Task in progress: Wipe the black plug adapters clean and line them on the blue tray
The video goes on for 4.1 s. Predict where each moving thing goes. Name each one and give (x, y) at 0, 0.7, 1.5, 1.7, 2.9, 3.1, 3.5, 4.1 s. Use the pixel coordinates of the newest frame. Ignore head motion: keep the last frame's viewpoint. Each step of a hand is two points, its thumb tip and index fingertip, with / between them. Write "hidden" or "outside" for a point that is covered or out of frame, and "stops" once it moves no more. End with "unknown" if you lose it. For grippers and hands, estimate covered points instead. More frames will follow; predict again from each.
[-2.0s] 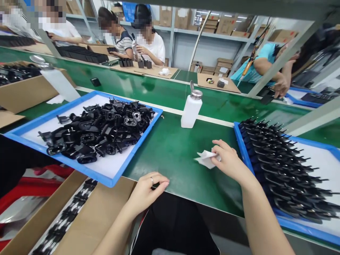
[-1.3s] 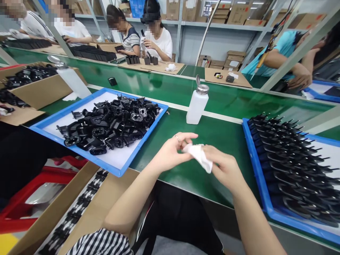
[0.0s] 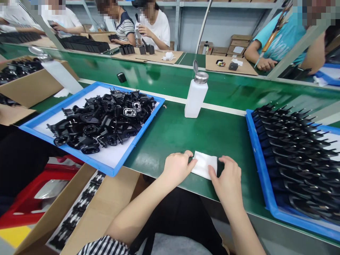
white wiping cloth: (205, 165) (208, 187) (200, 68) (198, 70) (199, 69) (198, 70) (197, 71) (201, 67)
black adapter body: (122, 77) (122, 77) (122, 77) (122, 77) (161, 81) (165, 83) (170, 84) (158, 107)
left hand: (195, 159)/(190, 156) (167, 161)/(168, 163) (139, 141)/(137, 151) (135, 90)/(133, 95) (162, 87)/(159, 79) (165, 88)/(166, 84) (170, 91)/(171, 86) (158, 117)/(159, 109)
right hand: (213, 163)/(216, 158) (214, 186)/(201, 173) (205, 70)/(199, 63) (204, 72)/(199, 65) (204, 74)/(197, 67) (205, 74)/(198, 67) (203, 75)/(195, 68) (205, 72)/(196, 68)

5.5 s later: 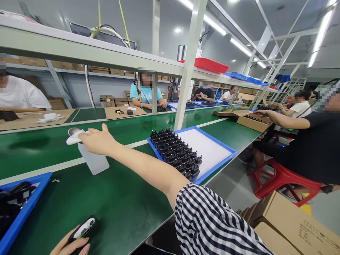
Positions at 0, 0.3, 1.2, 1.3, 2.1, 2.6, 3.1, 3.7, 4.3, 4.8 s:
white wiping cloth: (75, 137) (69, 140) (64, 139) (63, 139) (62, 143) (62, 140) (64, 140) (63, 142) (50, 246) outside
black adapter body: hidden hidden (72, 242) (72, 242) (71, 245) (71, 245) (72, 243) (73, 243) (82, 237) (74, 253)
right hand: (91, 140)/(82, 139) (88, 139)/(80, 138) (86, 136)/(78, 134) (86, 136)/(79, 133) (86, 138)/(76, 134) (86, 135)/(78, 132) (88, 136)/(79, 132) (88, 137)/(77, 134) (101, 199)/(95, 199) (82, 242)/(65, 242)

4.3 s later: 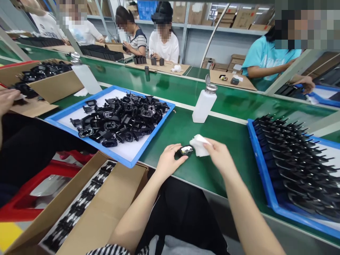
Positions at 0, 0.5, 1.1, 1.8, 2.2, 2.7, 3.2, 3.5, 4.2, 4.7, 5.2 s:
white wiping cloth: (200, 145) (184, 148) (207, 158) (184, 156) (224, 161) (227, 157) stops
black adapter body: (185, 152) (179, 155) (189, 153) (192, 154) (190, 154) (189, 155) (189, 155) (189, 155) (189, 155) (190, 154) (192, 153)
black two-pin plug cap: hidden hidden hidden hidden hidden (125, 137) (167, 139) (194, 140) (191, 150) stops
left hand: (185, 156)/(183, 147) (182, 157)/(184, 151) (187, 158)/(185, 151) (183, 158)/(186, 155) (188, 160)/(186, 151) (127, 138)/(127, 131) (161, 142)/(165, 138) (194, 147)/(197, 148) (188, 160)/(185, 147) (190, 156)/(187, 147) (191, 156)/(185, 153)
right hand: (205, 141)/(199, 137) (189, 155)/(181, 147) (214, 159)/(206, 152) (188, 165)/(179, 157) (229, 161)/(225, 157) (231, 156)/(237, 148) (216, 154)/(211, 148) (196, 143)/(192, 143) (197, 149)/(192, 147) (193, 154)/(191, 146) (193, 155)/(191, 150)

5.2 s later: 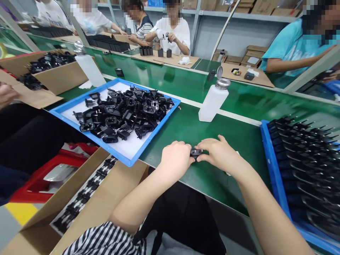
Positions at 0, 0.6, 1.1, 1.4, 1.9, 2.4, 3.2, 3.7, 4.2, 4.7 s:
black adapter body: (195, 154) (195, 153) (190, 156) (193, 172) (190, 184) (195, 195) (197, 190) (199, 202) (199, 192) (196, 192)
black two-pin plug cap: (196, 152) (196, 150) (192, 152) (195, 158) (193, 165) (195, 172) (201, 171) (202, 179) (201, 170) (205, 172)
left hand: (195, 158)/(188, 154) (193, 160)/(188, 154) (190, 164)/(194, 152) (195, 172)/(192, 160) (192, 206)/(192, 166) (200, 216)/(197, 175) (205, 214)/(201, 176) (210, 227)/(206, 193) (210, 216)/(203, 177) (212, 216)/(203, 175)
right hand: (197, 157)/(195, 152) (198, 157)/(195, 155) (193, 163)/(191, 154) (192, 187)/(194, 163) (190, 188)/(199, 181) (193, 200)/(203, 187) (199, 193)/(203, 175) (199, 197)/(204, 187) (197, 193)/(202, 177) (199, 188)/(198, 173)

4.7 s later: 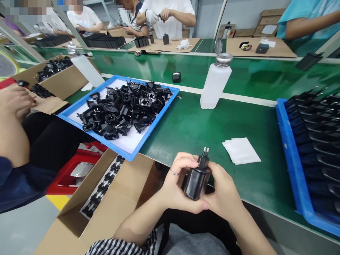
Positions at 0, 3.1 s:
black adapter body: (196, 183) (230, 154)
black two-pin plug cap: (203, 162) (222, 167)
black adapter body: (176, 77) (187, 107)
left hand: (209, 208)/(198, 165) (182, 117)/(182, 110)
right hand: (199, 179)/(197, 163) (227, 155)/(222, 143)

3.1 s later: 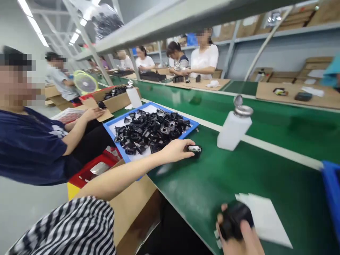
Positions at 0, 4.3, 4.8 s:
black adapter body: (194, 151) (193, 163) (193, 163)
left hand: (193, 152)/(195, 145) outside outside

